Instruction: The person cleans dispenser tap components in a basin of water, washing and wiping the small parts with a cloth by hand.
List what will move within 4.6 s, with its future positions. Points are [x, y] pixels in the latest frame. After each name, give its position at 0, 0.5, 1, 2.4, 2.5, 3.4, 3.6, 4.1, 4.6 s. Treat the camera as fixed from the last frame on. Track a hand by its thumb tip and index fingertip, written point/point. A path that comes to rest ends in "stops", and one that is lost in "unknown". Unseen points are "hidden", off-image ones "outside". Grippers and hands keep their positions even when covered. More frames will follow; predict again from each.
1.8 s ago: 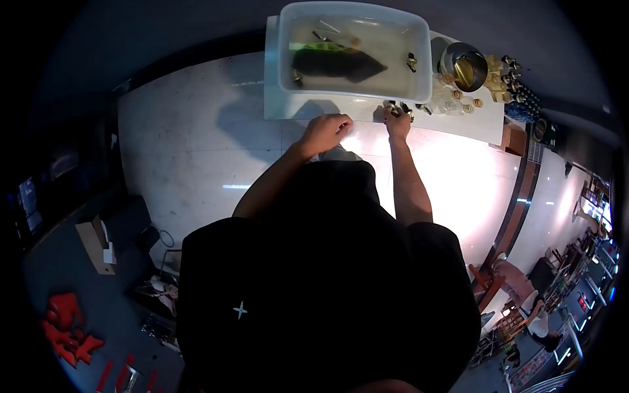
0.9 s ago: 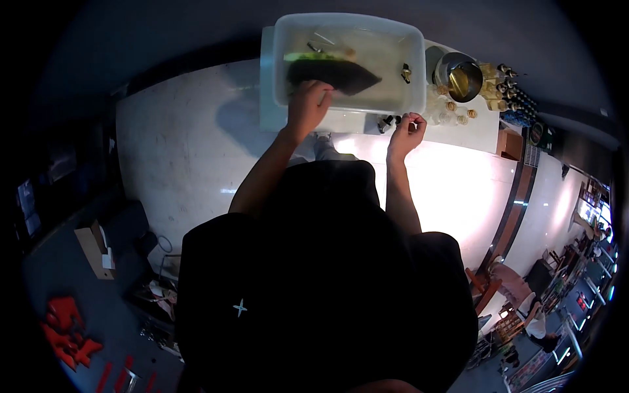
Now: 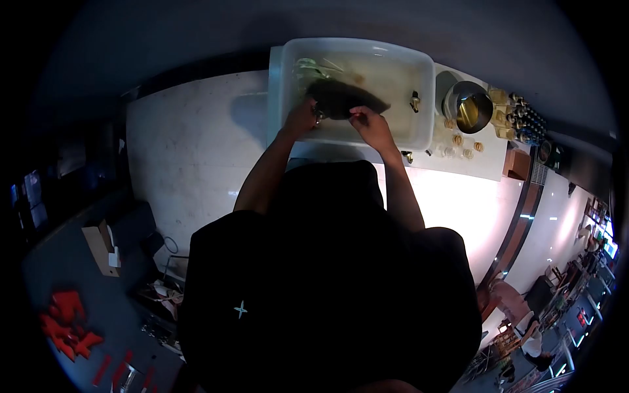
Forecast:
round black tap cap: hidden hidden [345, 108] [357, 120] [357, 120] [353, 112] [353, 112] [359, 110] [349, 106]
gold dispenser tap body: [318, 118] [330, 119] [335, 107] hidden hidden hidden hidden [349, 130] [347, 131]
left hand: [318, 117]/[313, 105] [332, 127]/[327, 119] [333, 99]/[335, 103] [344, 111]/[340, 115] [344, 111]/[339, 115] [329, 102]/[325, 106] [328, 101]/[327, 101] [347, 130]/[348, 128] [347, 115]/[346, 101]
right hand: [354, 120]/[355, 113] [351, 127]/[353, 117] [339, 116]/[348, 104] [346, 121]/[353, 118] [347, 121]/[354, 117] [357, 117]/[360, 113] [358, 116]/[356, 114] [367, 112]/[361, 109] [361, 109]/[358, 105]

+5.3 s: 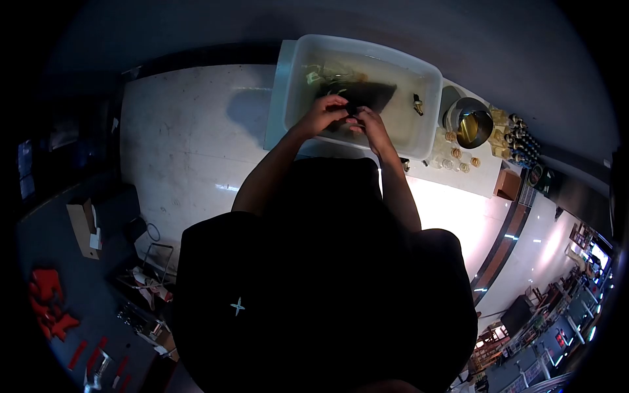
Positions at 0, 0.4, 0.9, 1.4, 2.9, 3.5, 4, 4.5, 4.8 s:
dark grey cloth: [362, 95] [361, 92] [343, 92] [356, 97] [357, 130] [326, 124] [353, 113] [350, 130] [353, 136]
round black tap cap: [350, 110] [317, 93] [313, 93] [340, 95] [353, 102] [333, 97] [334, 97] [333, 94] [336, 99]
left hand: [344, 111]/[346, 104] [312, 87]/[314, 93] [312, 87]/[308, 96] [341, 87]/[339, 95] [358, 89]/[350, 103] [339, 84]/[324, 100] [343, 81]/[334, 95] [338, 81]/[330, 94] [342, 86]/[333, 99]
right hand: [360, 114]/[354, 111] [332, 122]/[326, 90] [338, 102]/[345, 99] [367, 90]/[361, 90] [377, 90]/[373, 92] [372, 91]/[367, 92] [356, 110]/[367, 96] [353, 133]/[357, 124] [350, 132]/[355, 126]

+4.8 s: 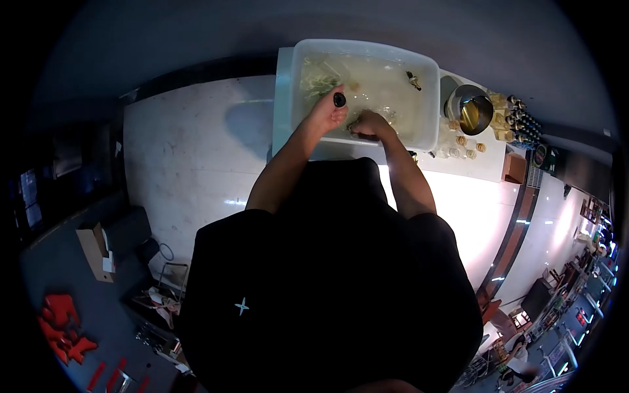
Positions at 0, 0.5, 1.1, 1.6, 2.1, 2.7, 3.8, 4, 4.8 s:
dark grey cloth: [362, 132] [363, 103] [369, 92] [353, 99] [365, 89] [360, 94] [374, 89] [358, 89] [368, 90]
round black tap cap: [339, 99] [349, 102] [349, 102] hidden hidden hidden [348, 97] [349, 99] [353, 106]
left hand: [344, 86]/[336, 99] [349, 91]/[346, 103] [351, 91]/[347, 102] [353, 87]/[360, 91] [355, 82]/[356, 88] [357, 86]/[362, 91] [351, 80]/[353, 93] [354, 87]/[358, 91] [354, 91]/[355, 101]
right hand: [356, 131]/[360, 125] [364, 92]/[363, 86] [362, 81]/[363, 84] [348, 104]/[353, 85] [363, 84]/[369, 81] [356, 91]/[366, 76] [376, 81]/[371, 78] [351, 88]/[354, 79] [367, 83]/[363, 84]

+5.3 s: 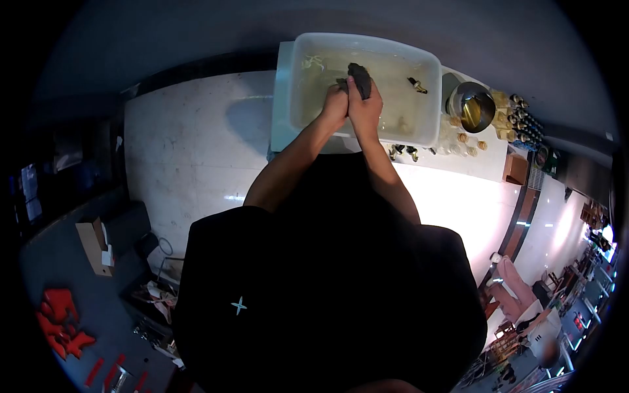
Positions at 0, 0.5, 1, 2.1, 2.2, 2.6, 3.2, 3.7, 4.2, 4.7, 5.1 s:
dark grey cloth: [359, 81] [362, 82] [359, 90] [364, 92] [363, 92] [366, 100] [365, 111] stops
left hand: [350, 80]/[359, 85] [350, 85]/[356, 93] [338, 85]/[344, 91] [334, 71]/[339, 91] [332, 70]/[338, 90] [340, 76]/[343, 88] [344, 84]/[345, 89] [344, 88]/[347, 90] [334, 90]/[337, 90] [342, 95]/[344, 95] [343, 98]/[346, 99]
right hand: [352, 79]/[355, 74] [357, 78]/[357, 77] [362, 78]/[352, 77] [373, 82]/[364, 85] [375, 78]/[364, 81] [373, 88]/[369, 87] [350, 99]/[354, 83] [354, 100]/[355, 93] [368, 101]/[364, 101] [377, 149]/[372, 153] [383, 155]/[380, 154]

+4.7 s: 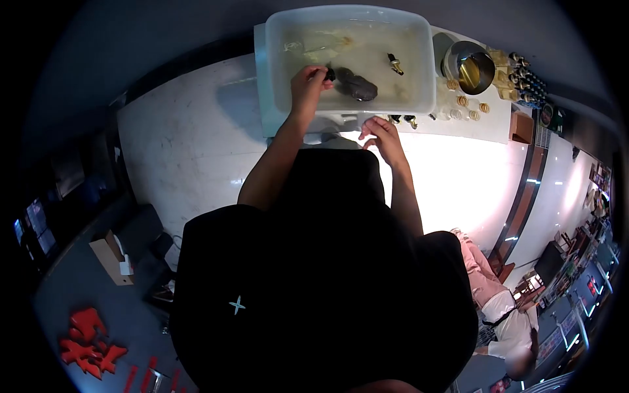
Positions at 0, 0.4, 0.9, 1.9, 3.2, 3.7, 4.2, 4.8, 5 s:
dark grey cloth: [357, 86] [357, 86] [357, 86] [345, 85] [325, 65] [330, 64] [322, 61] [354, 57] [353, 71]
round black tap cap: [330, 75] [332, 78] [330, 80] [318, 77] hidden hidden hidden [325, 69] [323, 70]
left hand: [323, 70]/[326, 70] [325, 74]/[329, 74] [322, 75]/[325, 75] [317, 75]/[314, 72] [334, 69]/[339, 72] [331, 72]/[336, 68] [332, 69]/[339, 72] [320, 63]/[323, 69] [315, 62]/[317, 72]
right hand: [369, 123]/[365, 127] [378, 127]/[375, 125] [384, 124]/[382, 128] [345, 97]/[353, 75] [315, 73]/[321, 58] [327, 65]/[332, 56] [322, 59]/[318, 53] [348, 61]/[355, 51] [351, 77]/[361, 65]

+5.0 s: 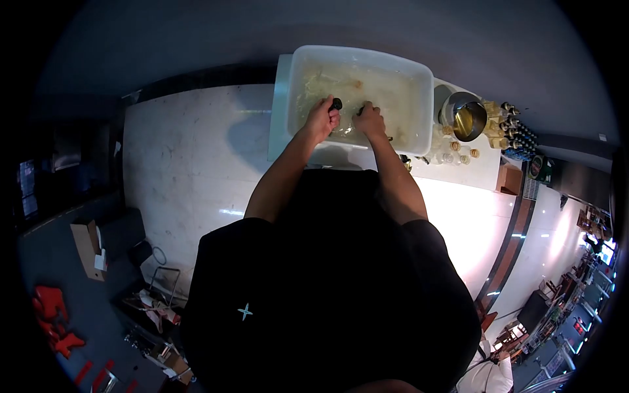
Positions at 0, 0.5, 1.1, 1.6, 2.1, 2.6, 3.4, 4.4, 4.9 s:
dark grey cloth: [362, 110] [354, 110] [353, 114] [337, 107] [339, 103] [346, 101] [349, 103] [350, 104] [344, 94]
right hand: [358, 116]/[368, 107] [356, 94]/[349, 97] [350, 107]/[349, 99] [329, 113]/[330, 95] [334, 99]/[339, 98] [344, 92]/[345, 99] [344, 93]/[342, 101] [348, 89]/[343, 95] [335, 90]/[340, 94]

